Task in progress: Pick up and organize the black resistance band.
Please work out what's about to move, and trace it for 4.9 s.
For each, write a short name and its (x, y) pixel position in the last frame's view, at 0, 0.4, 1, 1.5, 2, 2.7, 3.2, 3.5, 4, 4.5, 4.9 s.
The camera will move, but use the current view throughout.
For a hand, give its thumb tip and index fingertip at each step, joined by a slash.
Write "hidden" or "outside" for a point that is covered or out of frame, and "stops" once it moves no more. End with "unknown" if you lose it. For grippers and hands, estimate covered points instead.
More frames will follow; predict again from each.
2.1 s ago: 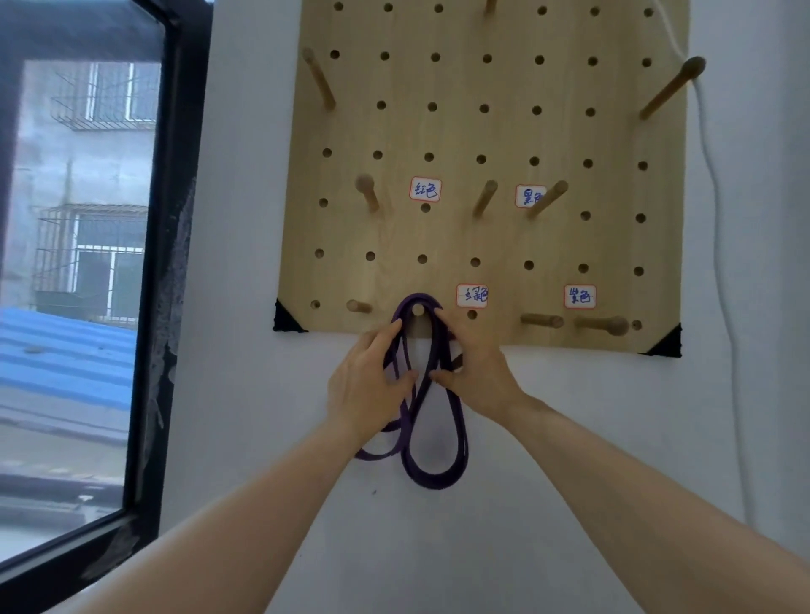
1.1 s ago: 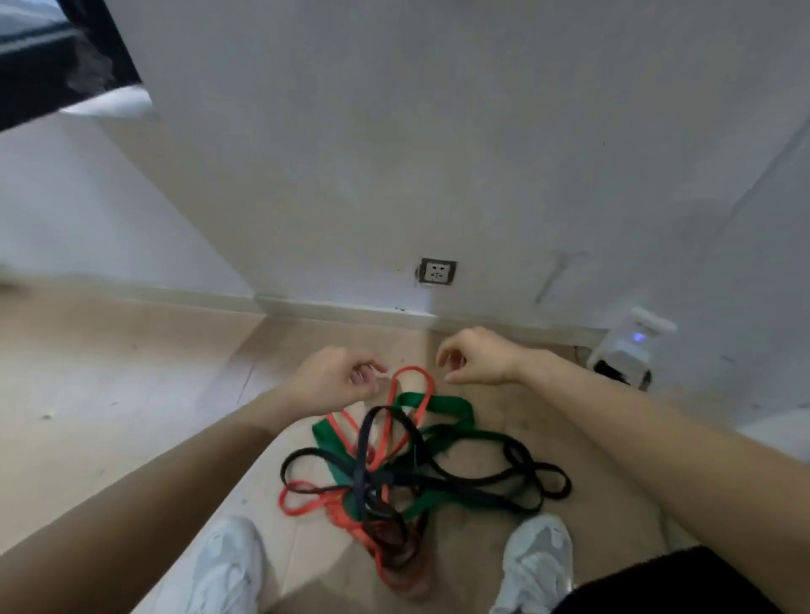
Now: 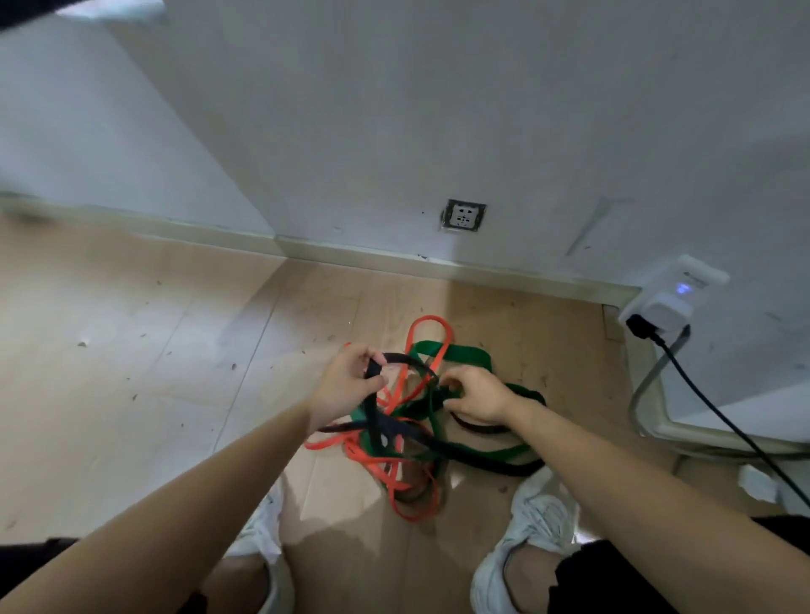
black resistance band: (411, 424) (425, 440) (459, 322) (412, 329) (444, 299) (473, 314) (446, 316) (440, 321) (489, 295) (483, 284) (471, 297)
left hand: (381, 381)/(380, 370) (399, 280)/(413, 266) (368, 103)/(376, 77) (417, 152)/(429, 124) (354, 139)/(375, 105) (330, 217)/(341, 174) (422, 222)/(429, 209) (418, 209)/(428, 191) (324, 134)/(338, 95) (374, 206)/(390, 174) (428, 200)/(426, 158)
right hand: (445, 407)/(442, 389) (404, 302)/(398, 277) (429, 108)/(436, 96) (389, 223)/(385, 195) (432, 246)/(433, 222) (460, 205)/(452, 190) (434, 227)/(436, 197) (429, 243)/(429, 221) (469, 232)/(468, 217) (466, 168)/(459, 137) (445, 190)/(437, 156)

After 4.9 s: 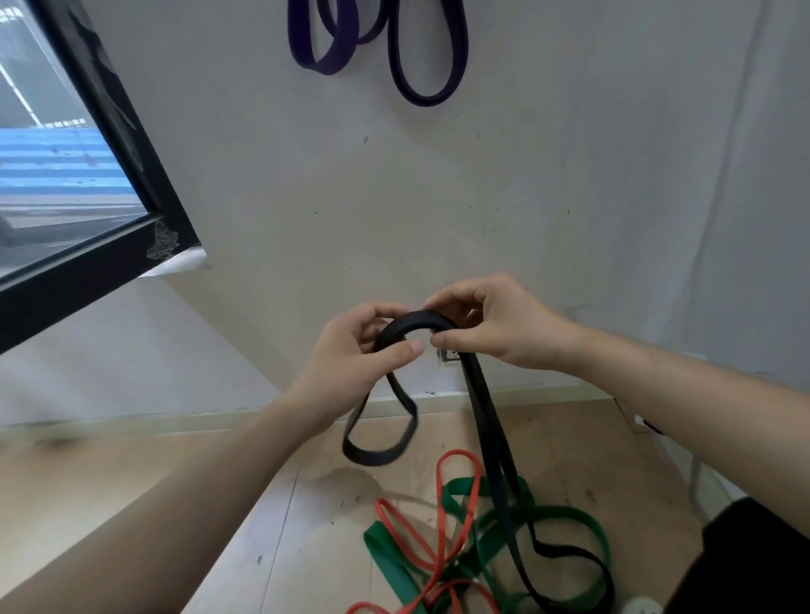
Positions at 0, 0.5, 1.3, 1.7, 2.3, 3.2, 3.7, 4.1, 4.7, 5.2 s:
black resistance band: (471, 411) (444, 435) (445, 396) (418, 418) (410, 381) (423, 428) (397, 397) (425, 413) (410, 404) (391, 387)
left hand: (422, 347)/(413, 318) (409, 339)/(409, 313) (411, 344)/(404, 302) (412, 332)/(409, 304) (355, 338)/(354, 312) (415, 338)/(411, 319) (362, 357)/(360, 326) (421, 357)/(417, 338) (373, 319)/(377, 320) (327, 335)/(335, 335)
right hand: (433, 336)/(421, 314) (429, 396)/(427, 389) (427, 325)/(412, 288) (431, 369)/(425, 357) (459, 330)/(450, 319) (436, 394)/(428, 385) (457, 357)/(445, 341) (429, 339)/(414, 312) (440, 409)/(445, 400) (456, 353)/(448, 344)

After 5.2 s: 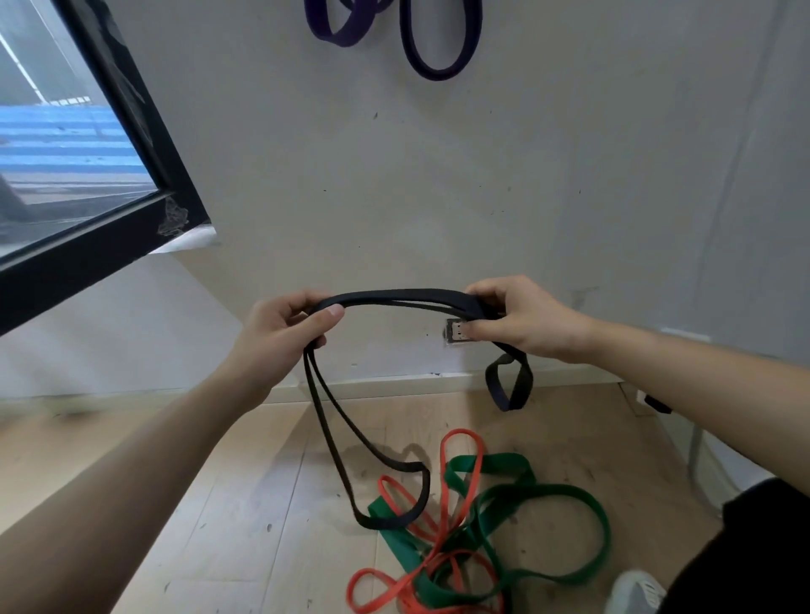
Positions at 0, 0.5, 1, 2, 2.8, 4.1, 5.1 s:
black resistance band: (399, 361) (413, 373) (423, 418) (363, 366) (351, 369) (414, 394) (439, 350)
left hand: (337, 309)/(345, 310) (373, 358)/(370, 349) (437, 324)/(436, 314) (323, 255)/(323, 246) (291, 297)/(289, 297) (425, 338)/(422, 319) (400, 294)/(402, 289)
right hand: (464, 329)/(456, 320) (470, 302)/(458, 281) (441, 346)/(437, 303) (417, 363)/(413, 361) (456, 289)/(453, 285) (433, 308)/(425, 295) (517, 341)/(503, 328)

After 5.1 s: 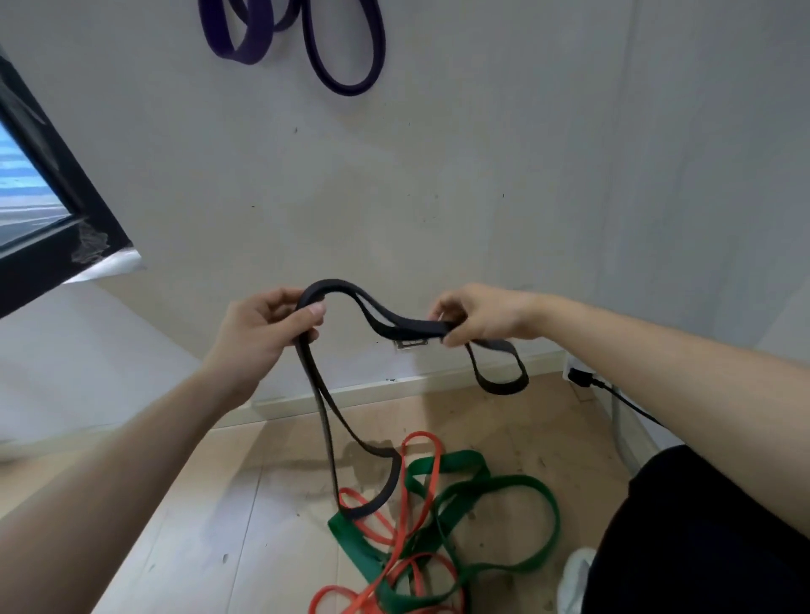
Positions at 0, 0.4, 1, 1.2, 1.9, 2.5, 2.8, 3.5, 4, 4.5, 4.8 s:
black resistance band: (367, 361) (368, 402) (370, 367) (385, 365) (351, 416) (370, 408) (363, 391) (368, 383) (357, 348) (338, 398) (361, 396)
left hand: (320, 309)/(323, 304) (348, 305)/(354, 295) (341, 344)/(333, 333) (326, 319)/(320, 299) (339, 322)/(333, 299) (373, 351)/(362, 309) (402, 372)/(397, 343) (413, 359)/(402, 342) (373, 344)/(359, 346) (361, 344)/(359, 340) (375, 355)/(363, 358)
right hand: (446, 344)/(433, 332) (385, 372)/(369, 359) (365, 265)/(357, 249) (393, 288)/(384, 272) (348, 340)/(338, 304) (372, 297)/(346, 284) (374, 279)/(347, 262) (376, 260)/(352, 243) (457, 219)/(437, 196) (450, 335)/(435, 300) (381, 376)/(371, 350)

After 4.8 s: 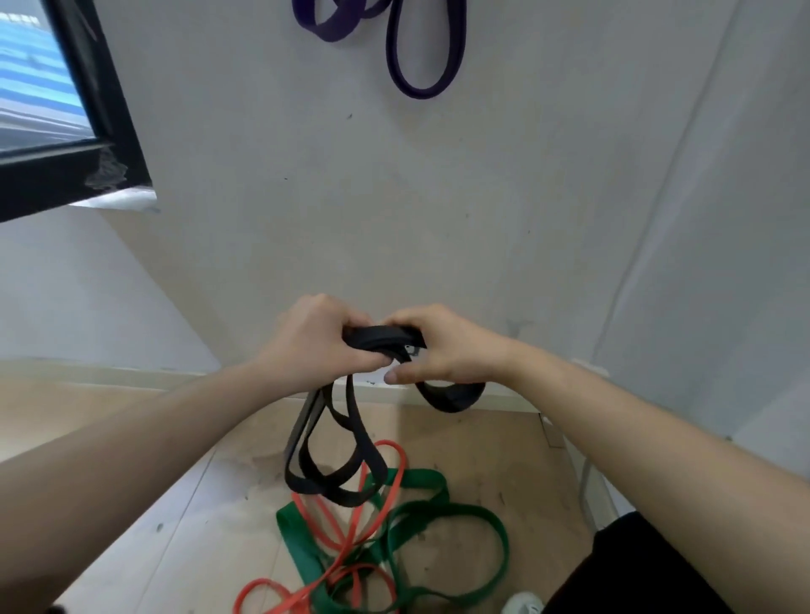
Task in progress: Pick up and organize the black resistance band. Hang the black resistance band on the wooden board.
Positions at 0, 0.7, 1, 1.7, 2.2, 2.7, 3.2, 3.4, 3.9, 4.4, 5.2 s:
black resistance band: (361, 392) (402, 345) (388, 337) (382, 368) (392, 383) (401, 365) (393, 345) (403, 304) (486, 84) outside outside
left hand: (388, 355)/(372, 355) (392, 352)/(391, 340) (382, 319)/(383, 303) (361, 351)/(375, 332) (372, 353)/(368, 337) (379, 347)/(372, 320) (388, 297)/(384, 271) (404, 219)/(395, 194) outside outside outside
right hand: (385, 378)/(379, 349) (438, 273)/(431, 272) (451, 315)/(444, 312) (398, 351)/(396, 348) (396, 344)/(391, 343) (397, 325)/(386, 320) (415, 271)/(408, 257) (440, 220)/(441, 194) outside outside outside

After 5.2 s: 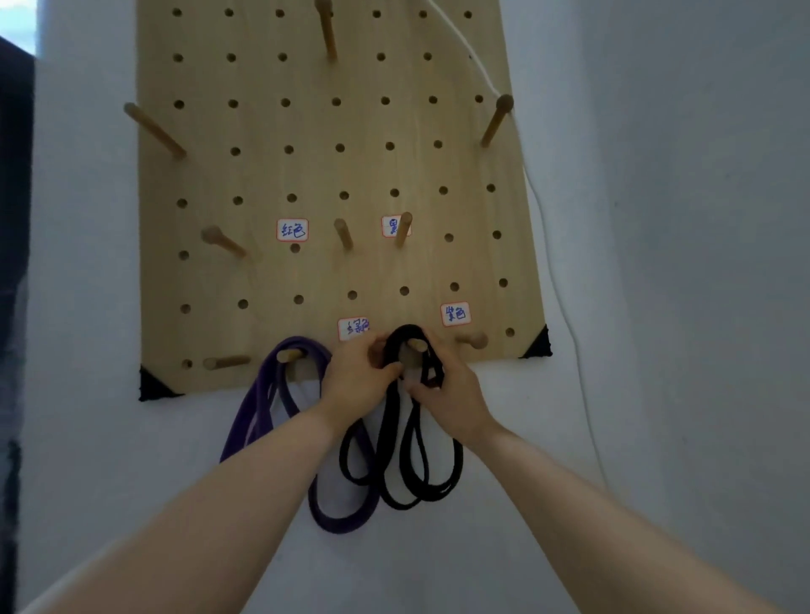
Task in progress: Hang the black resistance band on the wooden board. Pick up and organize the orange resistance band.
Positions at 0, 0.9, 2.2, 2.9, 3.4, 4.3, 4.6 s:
black resistance band: (405, 420) outside stops
left hand: (400, 366)/(397, 340) outside outside outside outside outside outside
right hand: (406, 380)/(417, 331) outside outside outside outside outside outside

